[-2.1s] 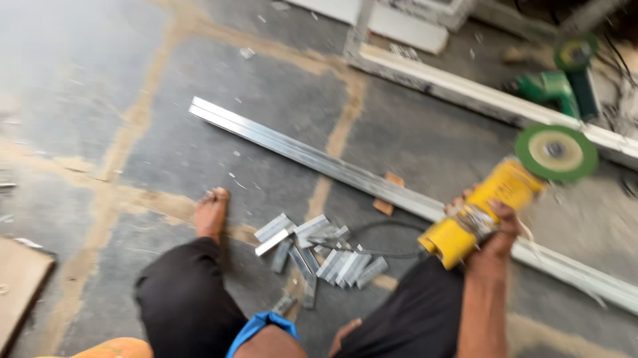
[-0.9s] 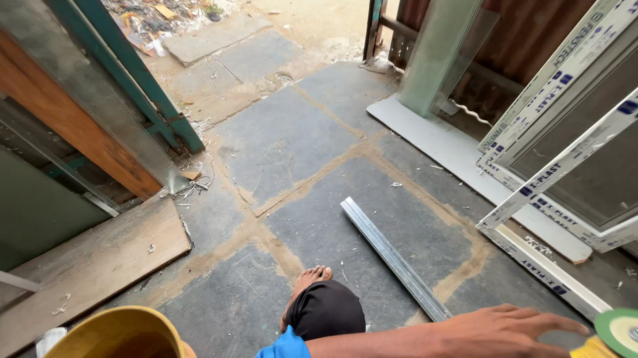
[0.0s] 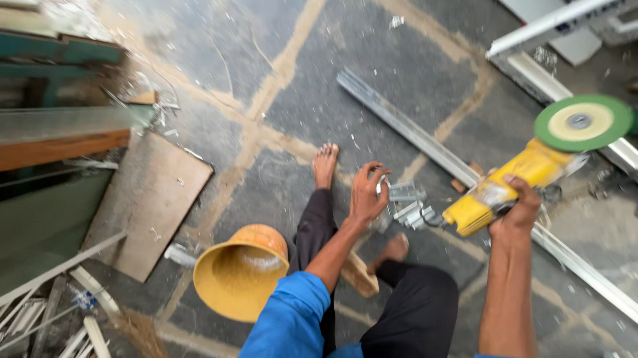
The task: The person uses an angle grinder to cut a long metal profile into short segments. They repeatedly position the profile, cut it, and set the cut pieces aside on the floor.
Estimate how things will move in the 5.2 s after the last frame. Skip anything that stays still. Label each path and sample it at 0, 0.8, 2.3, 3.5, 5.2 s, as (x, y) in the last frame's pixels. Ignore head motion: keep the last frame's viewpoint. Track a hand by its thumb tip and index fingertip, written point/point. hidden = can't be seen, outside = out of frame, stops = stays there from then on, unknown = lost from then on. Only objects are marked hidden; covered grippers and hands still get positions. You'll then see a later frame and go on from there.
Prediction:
yellow angle grinder with green disc: (523, 174) (446, 133) (426, 137) (450, 187) (510, 192)
long silver metal profiles: (474, 181) (474, 181) (474, 181) (474, 181) (489, 184)
left hand: (384, 183)/(387, 172) (390, 182)/(383, 156) (291, 188)/(279, 172) (358, 160)/(363, 137) (400, 152)/(415, 130)
right hand: (511, 181)/(507, 168) (432, 145)/(438, 137) (416, 139)/(422, 137) (438, 197)/(439, 191) (497, 201)/(492, 192)

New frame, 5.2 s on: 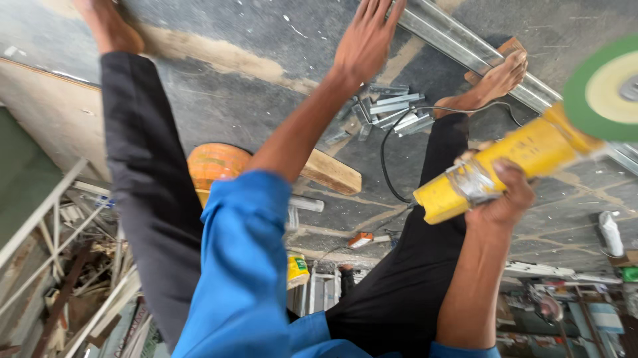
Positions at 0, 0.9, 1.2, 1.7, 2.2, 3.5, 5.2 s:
yellow angle grinder with green disc: (533, 149) outside outside outside outside outside (277, 36)
long silver metal profiles: (523, 87) (489, 65) stops
left hand: (378, 29)/outside (268, 72)/(282, 24) (273, 69)/(284, 34) (276, 70)/(281, 68) (267, 68)/(275, 64) (261, 91)/(266, 70) (258, 82)/(270, 51)
right hand: (500, 168)/(507, 136) outside outside/(290, 2) (272, 4)/(281, 10) (271, 2)/(276, 6) (263, 17)/(272, 23) unknown

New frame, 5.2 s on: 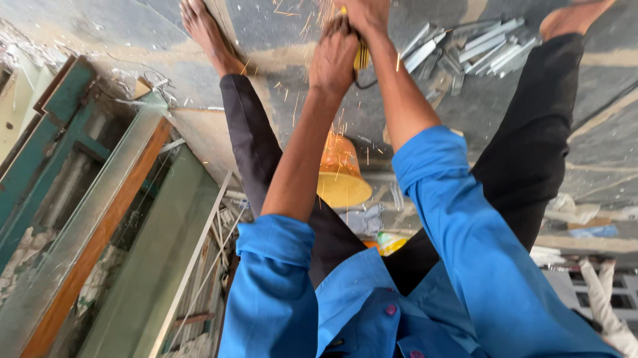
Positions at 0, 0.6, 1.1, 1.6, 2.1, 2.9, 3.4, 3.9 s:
yellow angle grinder with green disc: (354, 20) outside (356, 3) outside (357, 10) (358, 5) outside (366, 22)
left hand: (344, 66)/(350, 36) (346, 80)/(350, 44) (345, 84)/(349, 48) (346, 86)/(349, 45) (346, 94)/(349, 53) (349, 91)/(350, 52) (346, 78)/(349, 42) (354, 101)/(360, 66)

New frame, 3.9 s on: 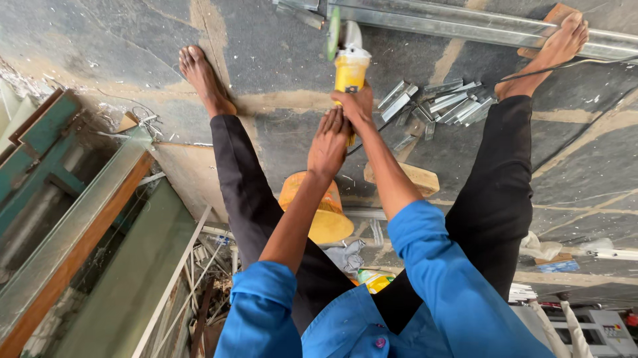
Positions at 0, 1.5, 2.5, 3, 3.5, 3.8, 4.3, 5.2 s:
yellow angle grinder with green disc: (350, 76) (387, 41) (418, 43) (408, 57) (412, 52) (416, 50) (424, 37) (420, 47)
left hand: (339, 143)/(345, 112) (376, 106)/(382, 95) (320, 145)/(301, 116) (317, 138)/(292, 111) (290, 197)/(245, 178) (296, 187)/(254, 170) (301, 182)/(261, 167) (298, 177)/(256, 165)
right hand: (335, 93)/(344, 85) (365, 54)/(372, 58) (400, 55)/(406, 48) (393, 56)/(400, 52) (397, 52)/(405, 49) (404, 45)/(411, 41) (410, 39)/(419, 32) (405, 38)/(414, 29)

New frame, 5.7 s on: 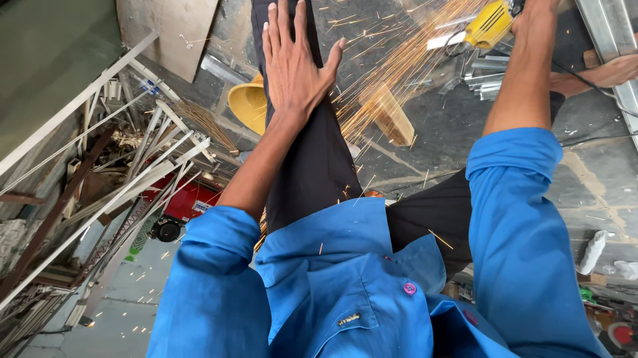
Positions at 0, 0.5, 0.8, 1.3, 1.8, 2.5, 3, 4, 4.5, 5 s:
yellow angle grinder with green disc: outside (488, 11) outside outside outside outside outside outside outside outside
left hand: (341, 43)/(297, 1) (300, 38)/outside (296, 30)/outside (301, 39)/outside (314, 44)/outside (340, 56)/(302, 5) (341, 55)/(303, 5) (340, 53)/(301, 2) stops

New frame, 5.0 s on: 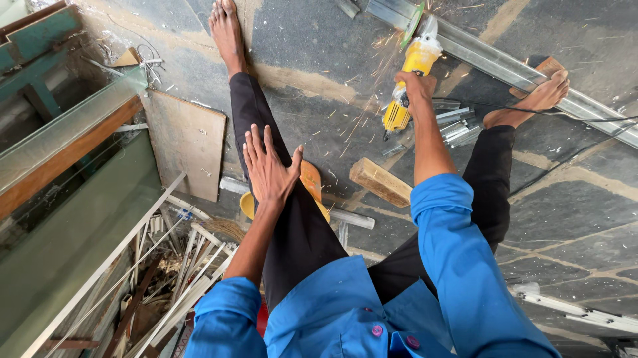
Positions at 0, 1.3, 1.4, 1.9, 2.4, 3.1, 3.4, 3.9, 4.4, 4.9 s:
yellow angle grinder with green disc: (415, 68) (430, 70) (428, 73) (426, 74) (423, 73) (424, 67) (419, 77) stops
left hand: (299, 147)/(263, 124) (345, 120)/(336, 99) (344, 119)/(334, 98) stops
right hand: (396, 73)/(402, 71) (414, 81)/(420, 77) (413, 81)/(418, 79) (410, 82)/(415, 82) (405, 82)/(410, 82) (406, 78)/(411, 77) (400, 86)/(407, 83) (402, 85)/(408, 83) (401, 86)/(407, 87) (402, 89)/(408, 89)

